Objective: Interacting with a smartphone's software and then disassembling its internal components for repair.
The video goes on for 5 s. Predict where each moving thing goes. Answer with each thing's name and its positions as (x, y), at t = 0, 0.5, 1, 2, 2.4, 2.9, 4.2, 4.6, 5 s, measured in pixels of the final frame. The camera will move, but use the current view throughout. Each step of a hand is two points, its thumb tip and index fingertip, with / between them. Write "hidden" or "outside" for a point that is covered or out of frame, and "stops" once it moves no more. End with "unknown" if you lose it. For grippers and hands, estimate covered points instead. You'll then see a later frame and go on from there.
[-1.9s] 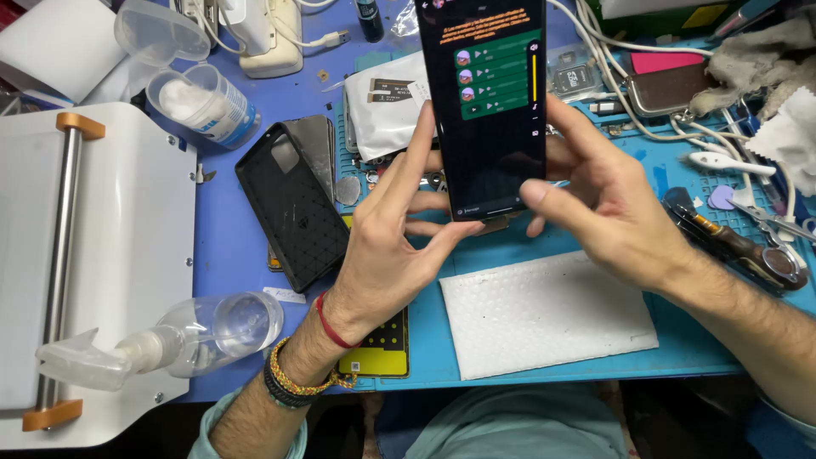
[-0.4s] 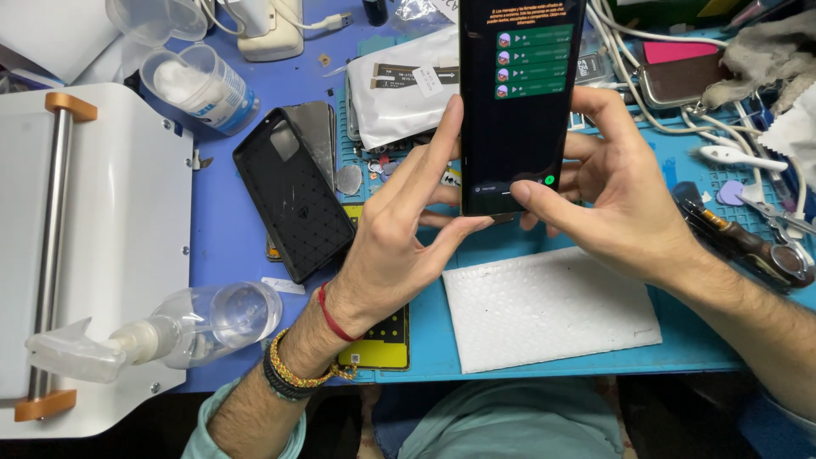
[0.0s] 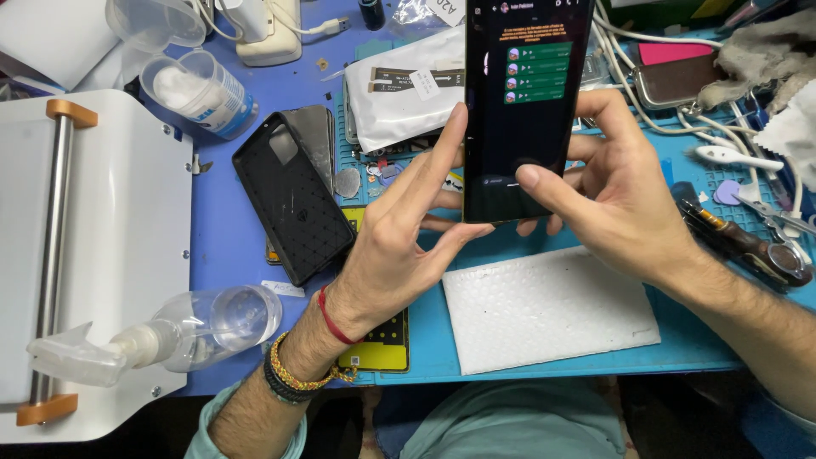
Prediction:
yellow-edged smartphone: (523, 92) (528, 92) (533, 94) (514, 91) (523, 93) (557, 166) (562, 163) (558, 168) (552, 150)
left hand: (490, 223)/(459, 123) (488, 223)/(465, 128) (488, 222)/(468, 130) (487, 221)/(453, 119) (490, 230)/(462, 123) (508, 288)/(510, 169) (506, 279)/(501, 157) (510, 286)/(506, 162) (509, 272)/(486, 139)
right hand: (521, 174)/(547, 124) (565, 136)/(551, 133) (540, 154)/(549, 132) (502, 212)/(520, 101) (534, 160)/(535, 120) (623, 67)/(566, 76) (626, 78)/(560, 101) (590, 107)/(554, 109) (608, 98)/(550, 81)

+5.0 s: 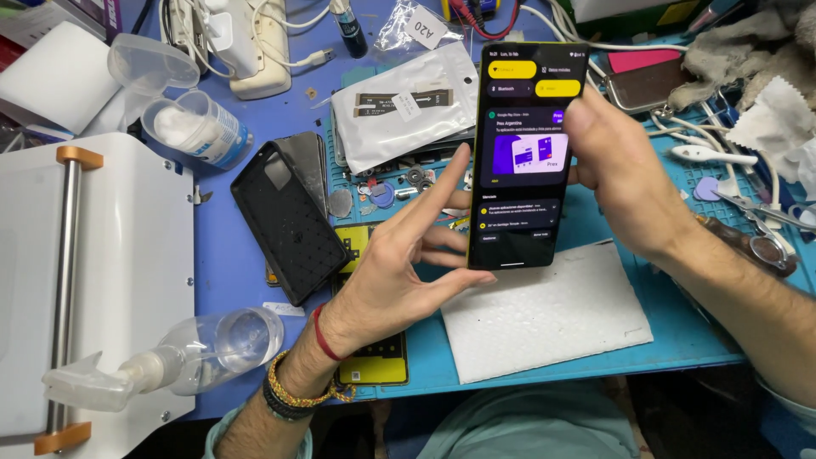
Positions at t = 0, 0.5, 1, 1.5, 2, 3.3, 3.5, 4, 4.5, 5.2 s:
yellow-edged smartphone: (523, 161) (479, 114) (482, 129) (486, 158) (489, 160) (487, 153) (487, 153) (486, 154) (479, 183) (447, 204)
left hand: (493, 280)/(459, 155) (473, 242)/(422, 130) (476, 253)/(417, 130) (487, 267)/(425, 137) (484, 269)/(426, 138) (483, 265)/(424, 136) (485, 266)/(423, 137) (501, 275)/(437, 156) (355, 260)/(395, 123) (321, 227)/(400, 150)
right hand: (568, 111)/(519, 96) (492, 211)/(480, 124) (564, 119)/(491, 130) (544, 139)/(510, 174) (544, 143)/(512, 176) (533, 135)/(507, 161) (525, 147)/(495, 140) (466, 271)/(507, 100) (492, 231)/(502, 125) (476, 235)/(478, 151)

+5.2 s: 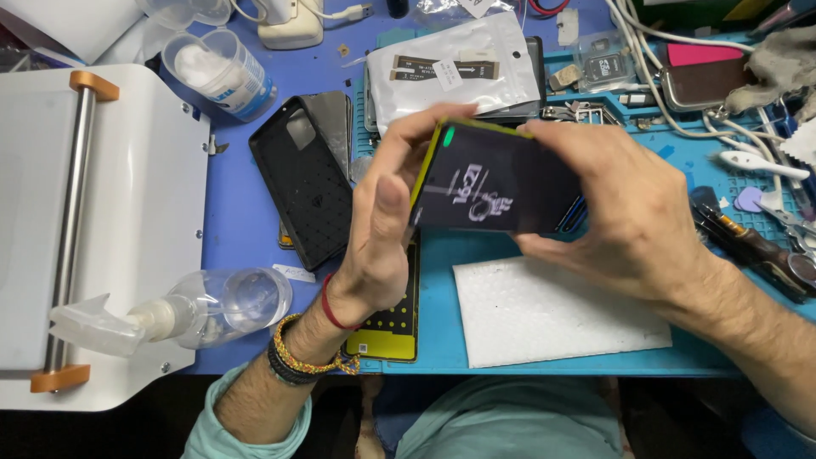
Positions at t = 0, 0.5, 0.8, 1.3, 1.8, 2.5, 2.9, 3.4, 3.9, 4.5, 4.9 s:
yellow-edged smartphone: (501, 181) (499, 183) (487, 207) (487, 205) (482, 206) (480, 206) (484, 200) (483, 194) (485, 189) (485, 198) (484, 203)
left hand: (389, 185)/(461, 116) (396, 209)/(482, 111) (390, 212)/(493, 156) (397, 203)/(489, 150) (393, 197)/(486, 157) (392, 183)/(480, 163) (386, 175)/(485, 153) (372, 160)/(478, 139) (369, 155)/(468, 133) (388, 166)/(461, 147) (388, 166)/(464, 152)
right hand: (514, 220)/(537, 129) (513, 241)/(537, 128) (504, 252)/(520, 157) (504, 238)/(523, 152) (501, 247)/(517, 156) (495, 263)/(507, 160) (499, 243)/(508, 146) (495, 243)/(510, 141) (500, 242)/(517, 133) (499, 250)/(510, 141) (502, 255)/(507, 148)

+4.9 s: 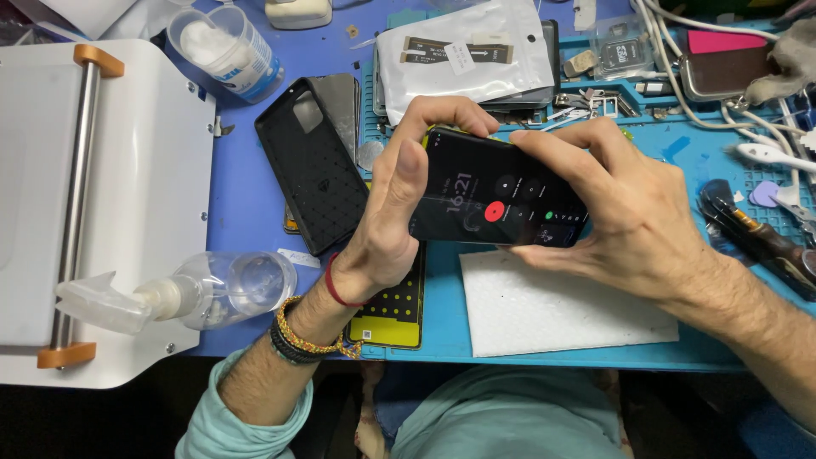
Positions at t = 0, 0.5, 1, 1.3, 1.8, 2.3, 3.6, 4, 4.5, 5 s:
yellow-edged smartphone: (498, 190) (501, 167) (503, 158) (498, 158) (501, 158) (498, 157) (552, 147) (535, 201) (610, 292) (572, 314)
strip of white masking tape: hidden hidden hidden hidden hidden hidden (620, 271) (624, 293) (724, 346) (679, 338)
left hand: (406, 147)/(481, 136) (378, 108)/(461, 104) (370, 102)/(446, 97) (353, 93)/(443, 94) (357, 96)/(443, 94) (354, 95)/(443, 93) (371, 130)/(443, 91) (394, 146)/(432, 53) unknown
right hand: (513, 245)/(522, 135) (507, 225)/(556, 120) (517, 229)/(541, 155) (521, 229)/(528, 166) (516, 231)/(573, 130) (522, 224)/(525, 177) (673, 170)/(532, 146) (620, 206)/(521, 145) (669, 301)/(643, 271) (610, 301)/(576, 251)

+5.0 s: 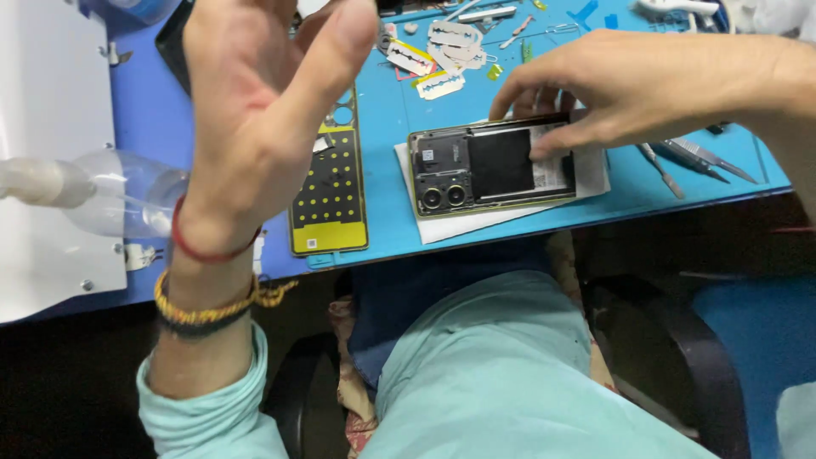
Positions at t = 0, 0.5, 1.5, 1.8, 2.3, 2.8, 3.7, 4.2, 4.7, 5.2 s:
yellow-edged smartphone: (500, 166) (503, 155) (561, 144) (555, 136) (548, 132) (547, 133) (540, 135) (543, 134) (546, 143) (507, 169)
strip of white masking tape: (597, 161) (592, 137) (620, 135) (631, 129) (627, 128) (633, 132) (617, 124) (619, 129) (620, 136) (596, 161)
right hand: (535, 152)/(499, 117) (705, 117)/(692, 98) (682, 170)/(679, 145) (685, 146)/(679, 117) (682, 162)/(654, 120) (676, 149)/(653, 113) (687, 143)/(638, 118) (642, 121)/(634, 114) (651, 149)/(629, 126) (618, 179)/(609, 184)

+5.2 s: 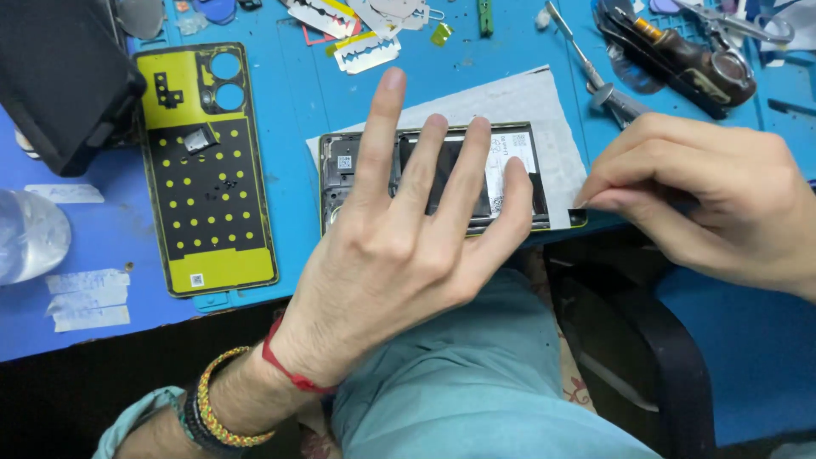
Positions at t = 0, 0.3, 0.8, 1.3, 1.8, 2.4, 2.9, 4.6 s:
strip of white masking tape: (570, 168) (558, 165) (572, 114) hidden hidden (461, 349) hidden hidden
left hand: (487, 188)/(507, 167) (532, 234)/(497, 171) (478, 213)/(494, 177) (494, 238)/(494, 182) (569, 308)/(590, 250) (442, 353)/(445, 335) (377, 293)/(404, 274) (468, 318)/(439, 325)
right hand: (598, 193)/(585, 196) (583, 190)/(576, 189) (593, 57)/(591, 65) outside/(675, 9) (611, 277)/(595, 261) (470, 346)/(471, 346) (431, 274)/(428, 284) unknown

